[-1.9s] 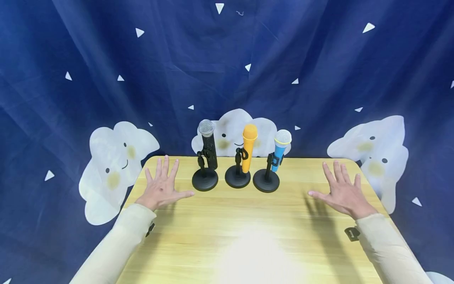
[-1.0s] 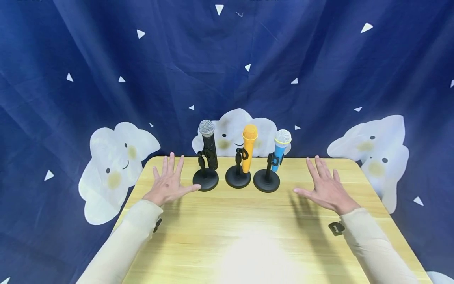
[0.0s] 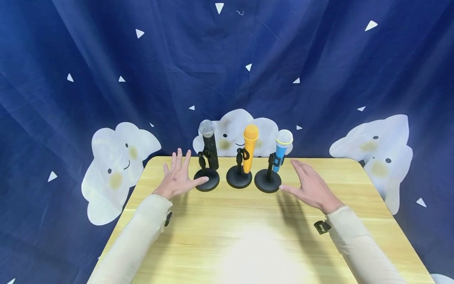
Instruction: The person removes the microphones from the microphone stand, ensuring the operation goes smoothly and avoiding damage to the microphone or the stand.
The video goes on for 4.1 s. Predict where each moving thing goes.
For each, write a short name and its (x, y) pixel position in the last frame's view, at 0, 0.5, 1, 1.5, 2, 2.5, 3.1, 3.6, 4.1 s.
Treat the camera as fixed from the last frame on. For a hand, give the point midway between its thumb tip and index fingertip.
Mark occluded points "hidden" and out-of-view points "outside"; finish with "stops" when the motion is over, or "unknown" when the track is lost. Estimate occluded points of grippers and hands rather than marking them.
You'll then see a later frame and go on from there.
left hand: (197, 163) (198, 159) (200, 157) (203, 153) stops
right hand: (286, 173) (277, 172) (265, 169) (253, 164) (243, 161) (237, 155) (233, 151) (231, 148) (223, 147)

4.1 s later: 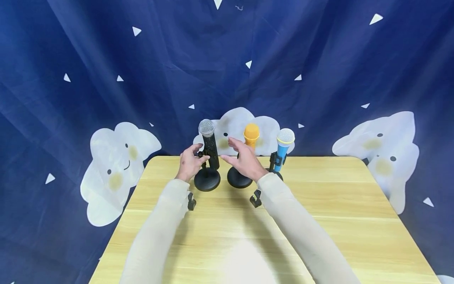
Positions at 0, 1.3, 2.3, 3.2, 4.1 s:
right hand: (223, 147) (216, 138) (204, 138) stops

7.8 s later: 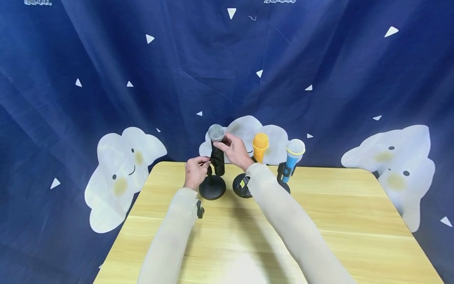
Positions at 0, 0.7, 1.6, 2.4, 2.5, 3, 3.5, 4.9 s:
right hand: (213, 141) (213, 139) (213, 138) (212, 137) (212, 137) (212, 135) (213, 134) (211, 131)

